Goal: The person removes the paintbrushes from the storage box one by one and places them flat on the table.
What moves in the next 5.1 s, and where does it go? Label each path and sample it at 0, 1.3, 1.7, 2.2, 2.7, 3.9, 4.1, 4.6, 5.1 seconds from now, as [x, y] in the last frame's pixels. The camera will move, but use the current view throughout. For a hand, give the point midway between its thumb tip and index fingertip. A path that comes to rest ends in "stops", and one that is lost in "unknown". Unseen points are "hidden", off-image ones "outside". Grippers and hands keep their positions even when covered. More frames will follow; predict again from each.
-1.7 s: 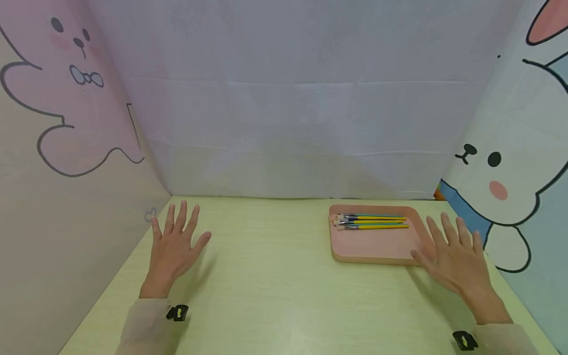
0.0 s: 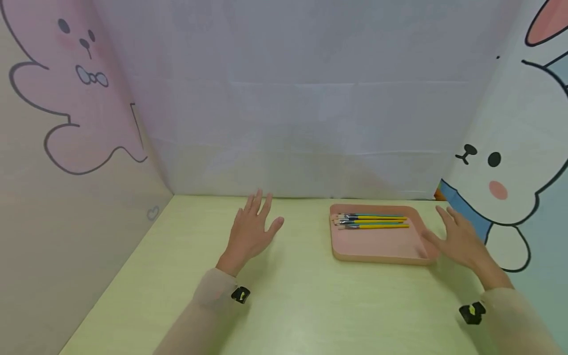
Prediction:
pink tray: [381, 235] [382, 234] [382, 234] [382, 235] [376, 235] [351, 239] [346, 240] [332, 243] [320, 245]
left hand: [275, 206] [334, 228] [332, 231] [330, 232] [325, 233] [301, 236] [296, 237] [284, 241] [272, 244]
right hand: [429, 217] [428, 223] [426, 225] [425, 225] [419, 225] [393, 230] [389, 231] [376, 235] [365, 237]

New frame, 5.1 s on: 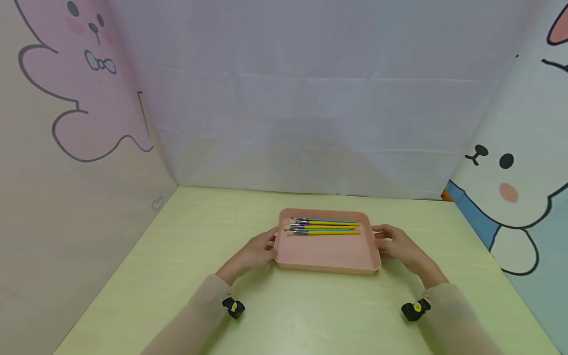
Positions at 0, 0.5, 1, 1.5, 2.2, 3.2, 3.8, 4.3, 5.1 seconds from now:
pink tray: [326, 242] [317, 243] [313, 245] stops
yellow paintbrush: [324, 233] [324, 233] [324, 233] [324, 233] [324, 233] [324, 233] [311, 237] stops
left hand: [277, 238] [268, 240] [263, 243] [265, 239] [269, 242] [271, 246] stops
right hand: [371, 235] [362, 236] [359, 239] [358, 237] [348, 221] [317, 228] [315, 238] [315, 240] [318, 237]

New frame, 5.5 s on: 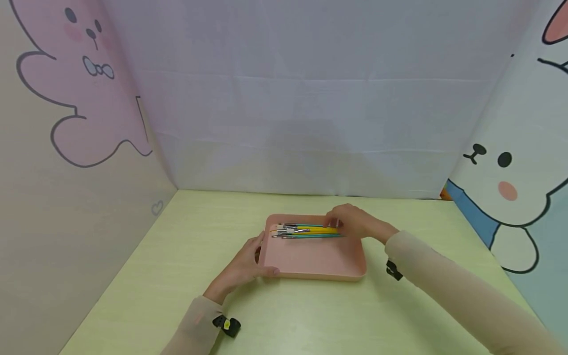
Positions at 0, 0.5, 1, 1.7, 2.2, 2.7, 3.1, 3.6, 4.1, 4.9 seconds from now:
yellow paintbrush: [325, 230] [358, 218] [390, 221] [404, 235] stops
right hand: [330, 228] [362, 220] [393, 223] [406, 236] [406, 237] [405, 237] [401, 233] [383, 221] [348, 217] [318, 229]

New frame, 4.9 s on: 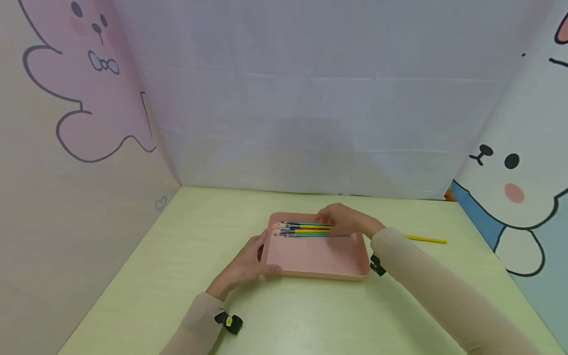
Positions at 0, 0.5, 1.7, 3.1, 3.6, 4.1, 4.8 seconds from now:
thin teal paintbrush: [318, 236] [317, 235] [317, 238] [344, 219] [384, 222] [404, 232] [409, 239]
right hand: [320, 228] [316, 235] [316, 240] [343, 223] [381, 223] [403, 233] [408, 239]

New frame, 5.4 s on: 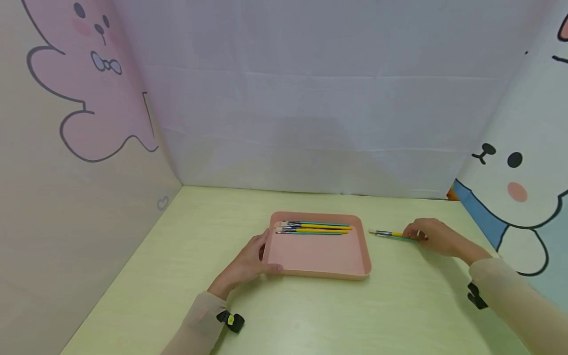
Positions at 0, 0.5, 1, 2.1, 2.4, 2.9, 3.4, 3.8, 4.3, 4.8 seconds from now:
right hand: [409, 239] [408, 240] [408, 239] [356, 221] [335, 221] [315, 228] [309, 236] [309, 238] stops

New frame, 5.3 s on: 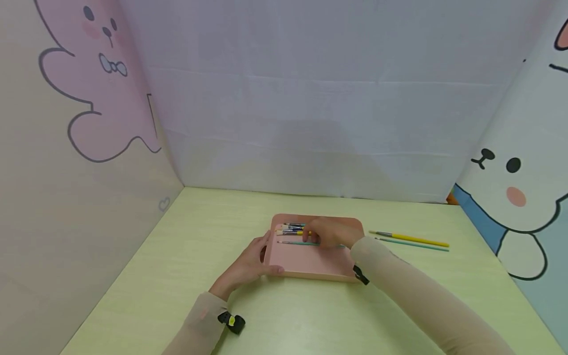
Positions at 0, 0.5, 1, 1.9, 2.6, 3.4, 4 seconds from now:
thin teal paintbrush: [311, 244] [326, 233] [366, 228] [405, 235] [411, 243] stops
right hand: [312, 241] [327, 232] [369, 228] [409, 237] [415, 243] [415, 244] [411, 239]

